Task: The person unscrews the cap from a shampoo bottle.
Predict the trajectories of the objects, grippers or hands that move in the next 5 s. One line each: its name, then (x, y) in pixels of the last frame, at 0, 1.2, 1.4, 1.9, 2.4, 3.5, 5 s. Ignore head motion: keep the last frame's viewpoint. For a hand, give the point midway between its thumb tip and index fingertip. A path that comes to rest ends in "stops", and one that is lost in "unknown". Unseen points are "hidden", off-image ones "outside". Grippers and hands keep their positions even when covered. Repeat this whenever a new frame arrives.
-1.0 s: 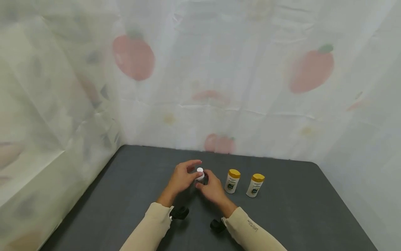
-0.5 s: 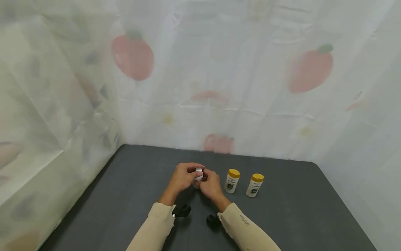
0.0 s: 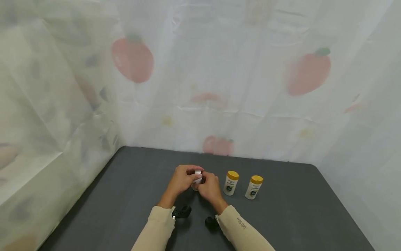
small white bottle: (197, 182) (197, 180) (197, 179) (198, 178) (203, 178) stops
left hand: (198, 174) (197, 171) (197, 169) (198, 167) (202, 166) (200, 165) (200, 170)
right hand: (189, 182) (188, 178) (188, 177) (188, 178) (192, 176) (194, 174) (191, 177)

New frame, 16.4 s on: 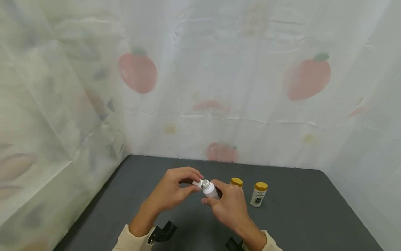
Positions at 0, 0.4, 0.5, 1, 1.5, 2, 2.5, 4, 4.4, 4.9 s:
small white bottle: (211, 192) (211, 191) (210, 191) (207, 189) (207, 189) (204, 187) (202, 185) (203, 187) stops
small white screw cap: (197, 183) (191, 181) (190, 181) (188, 182) (189, 182) (190, 181) (190, 183) (189, 184) (188, 186) (187, 189)
left hand: (197, 187) (191, 182) (190, 183) (188, 185) (188, 184) (189, 181) (188, 182) (186, 184) (186, 185) (184, 188)
right hand: (200, 195) (199, 193) (198, 192) (195, 188) (197, 187) (195, 185) (195, 183) (195, 187) stops

